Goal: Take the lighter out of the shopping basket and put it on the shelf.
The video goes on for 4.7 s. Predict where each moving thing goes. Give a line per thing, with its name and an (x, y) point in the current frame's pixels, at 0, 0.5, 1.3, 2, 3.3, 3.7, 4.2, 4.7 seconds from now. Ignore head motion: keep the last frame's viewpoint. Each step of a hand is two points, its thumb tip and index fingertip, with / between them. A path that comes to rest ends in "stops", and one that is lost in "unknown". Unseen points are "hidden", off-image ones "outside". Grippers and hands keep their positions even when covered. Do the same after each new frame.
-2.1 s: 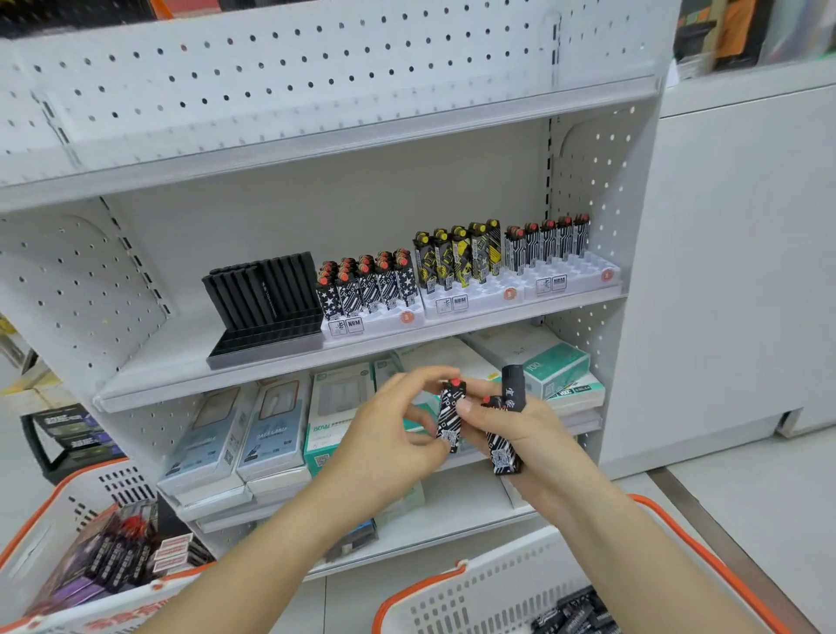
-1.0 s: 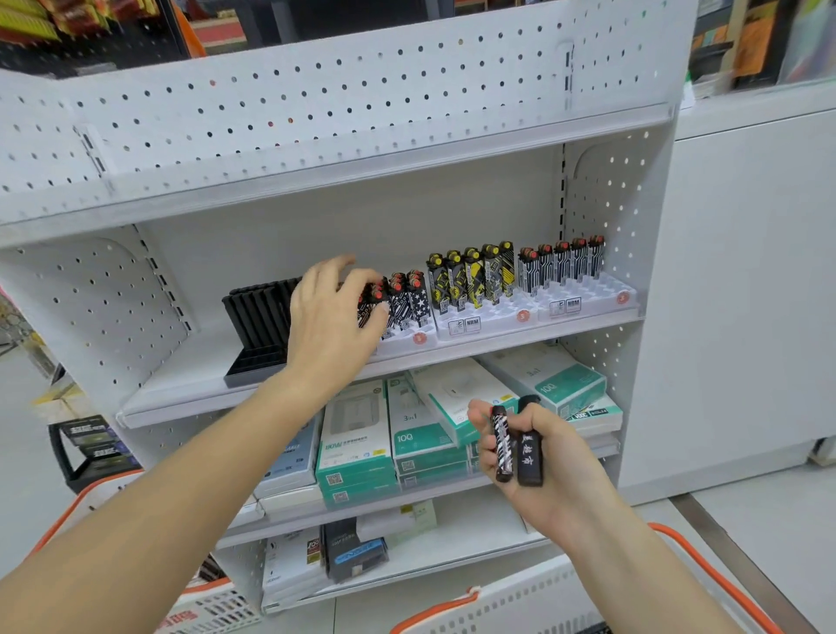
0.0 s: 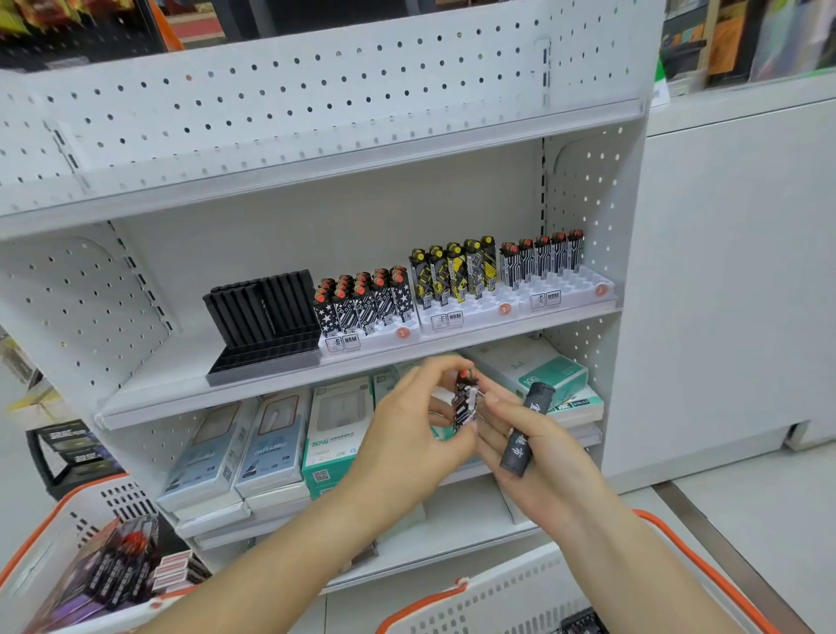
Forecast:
black-and-white patterned lighter: (464, 399) (419, 334) (380, 296) (384, 298) hidden hidden hidden hidden
black lighter with white lettering: (526, 429) (521, 434) (497, 425) (494, 429) (254, 295) (263, 297) hidden hidden
left hand: (471, 424)/(480, 370) (417, 323)/(409, 302) (384, 275)/(374, 265) (386, 276)/(377, 269) (252, 277)/(240, 266) (267, 276)/(255, 264) (258, 311)/(243, 298) (413, 460)/(431, 434)
right hand: (478, 396)/(458, 373) (470, 399)/(457, 396) (474, 393)/(460, 402) (470, 398)/(458, 404) (428, 402)/(432, 337) (423, 413)/(430, 349) (425, 416)/(428, 352) (459, 494)/(445, 466)

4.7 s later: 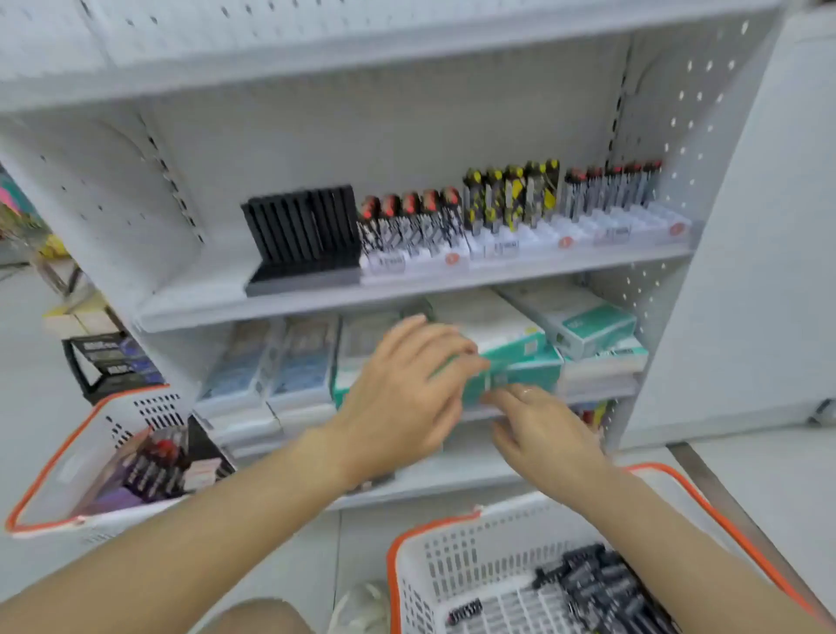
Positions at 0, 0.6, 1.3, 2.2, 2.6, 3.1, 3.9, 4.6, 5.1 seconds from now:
dotted black lighter with red button: hidden (463, 609) (463, 609) (463, 607) outside outside (499, 613) (501, 522) (524, 450)
yellow-and-black lighter: hidden hidden hidden (556, 572) (556, 572) hidden hidden hidden (586, 430)
maze-patterned lighter with red button: hidden hidden hidden (537, 626) (537, 626) outside outside (567, 593) (613, 575)
star-patterned lighter with red button: hidden hidden hidden outside outside outside (560, 609) (593, 509) (630, 454)
left hand: (455, 381)/(475, 358) outside/(509, 621) outside outside/(475, 596) outside/(487, 628) outside (514, 594)/(522, 597) (476, 500)/(499, 514) (492, 442)/(511, 426)
right hand: (492, 422)/(477, 395) outside outside outside outside outside (550, 600)/(559, 632) (528, 523)/(544, 532) (551, 486)/(568, 490)

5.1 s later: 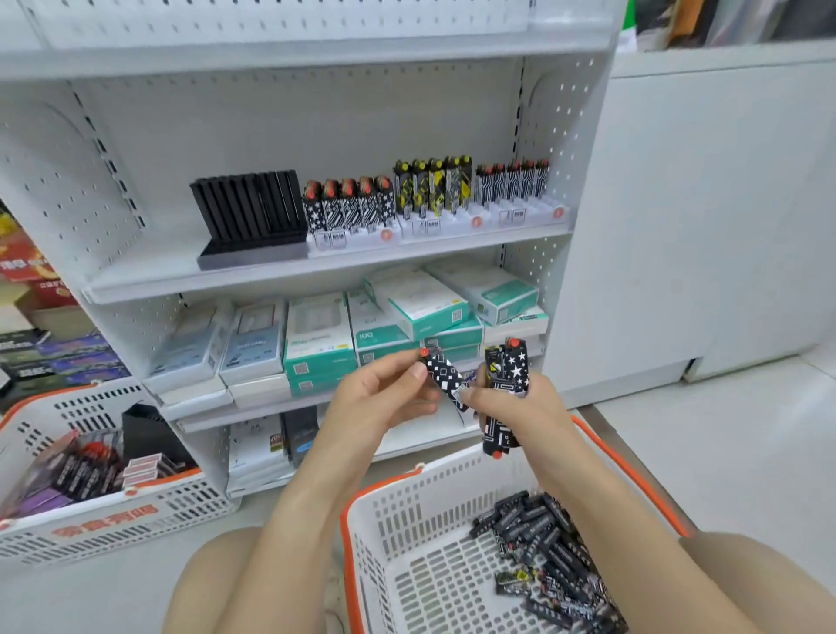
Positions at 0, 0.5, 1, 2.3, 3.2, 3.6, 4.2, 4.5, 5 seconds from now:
dotted black lighter with red button: (445, 376) (411, 310) (358, 186) (393, 201) (392, 200) (396, 200) (396, 200) (396, 200) hidden
yellow-and-black lighter: (494, 367) (454, 310) (442, 306) (448, 298) (470, 301) (471, 309) (472, 322) (469, 298) (468, 171)
maze-patterned lighter with red button: (496, 431) (456, 352) (448, 339) (454, 331) (475, 336) (478, 346) (510, 348) (507, 342) (519, 312)
star-patterned lighter with red button: (515, 367) (473, 305) (459, 303) (466, 296) (489, 299) (491, 310) (502, 302) (512, 303) (531, 278)
left hand: (422, 371)/(435, 357) (398, 308)/(404, 290) (348, 171)/(344, 162) (395, 176)/(387, 175) (373, 186)/(376, 179) (386, 222)/(388, 182) (467, 290)/(476, 296) (465, 284)/(468, 276) (473, 147)/(464, 140)
right hand: (463, 396)/(475, 398) (424, 330)/(437, 330) (419, 320)/(428, 325) (427, 309)/(438, 319) (447, 313)/(458, 320) (453, 323)/(459, 326) (471, 316)/(455, 315) (475, 313)/(467, 312) (494, 282)/(483, 286)

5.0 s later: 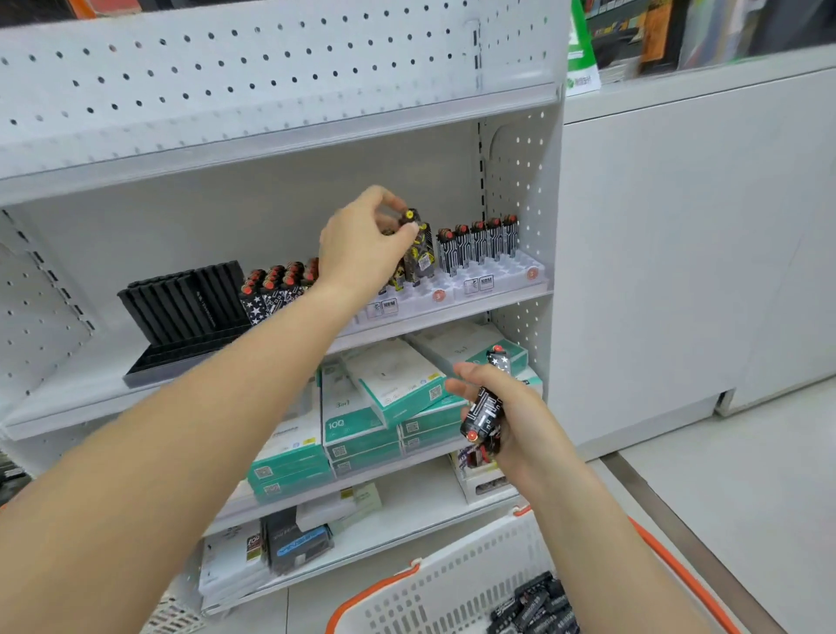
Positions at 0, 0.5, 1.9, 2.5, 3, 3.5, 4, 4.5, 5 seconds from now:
maze-patterned lighter with red button: (482, 416) (486, 400) (425, 334) (435, 327) (297, 288) (335, 293) stops
star-patterned lighter with red button: (499, 362) (507, 349) (493, 351) (503, 349) (463, 372) (461, 370) (465, 360) (423, 387) (298, 291)
zebra-patterned lighter with red button: hidden hidden (478, 407) (492, 409) (459, 432) (458, 429) (457, 425) (441, 425) (426, 426)
left hand: (417, 218)/(407, 211) (430, 224)/(418, 216) (403, 324)/(413, 291) (420, 310)/(424, 287) (286, 270)/(282, 260) (337, 272)/(335, 263) (327, 285)/(335, 278) (422, 367)/(419, 353) (291, 269)/(282, 262)
right hand: (456, 371)/(445, 375) (464, 359)/(459, 366) (451, 346)/(444, 359) (458, 350)/(443, 358) (418, 379)/(410, 383) (418, 380)/(410, 383) (435, 343)/(425, 385) (383, 399)/(397, 395) (403, 393)/(402, 365)

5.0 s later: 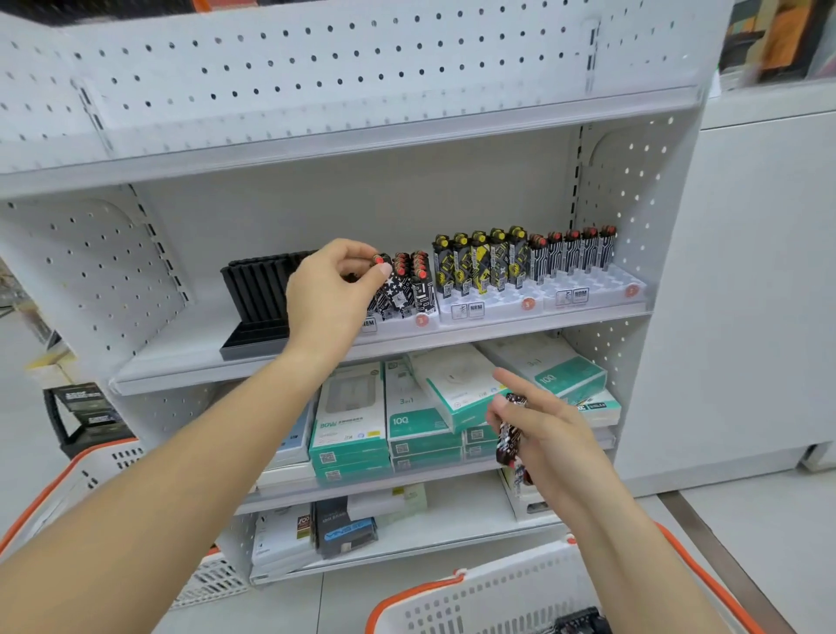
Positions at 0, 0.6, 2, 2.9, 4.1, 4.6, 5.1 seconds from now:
zebra-patterned lighter with red button: (509, 438) (498, 386) (381, 298) hidden hidden hidden hidden
left hand: (390, 262)/(382, 255) (407, 277)/(399, 266) (386, 291)/(381, 276) outside outside outside outside
right hand: (488, 400)/(487, 371) (521, 377)/(504, 373) (481, 390)/(469, 387) outside outside outside outside

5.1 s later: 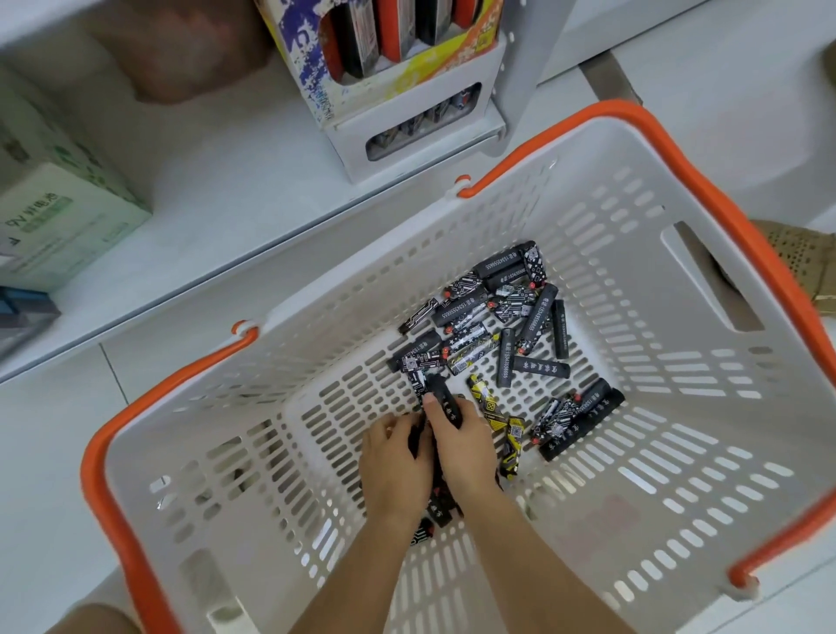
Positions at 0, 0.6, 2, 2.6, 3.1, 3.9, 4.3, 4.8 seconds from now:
bunch of black lighters: (439, 412) (454, 421) hidden hidden hidden hidden hidden hidden
left hand: (423, 427)/(420, 413) (428, 444)/(416, 428) unknown
right hand: (424, 393)/(433, 401) (427, 428)/(426, 428) unknown

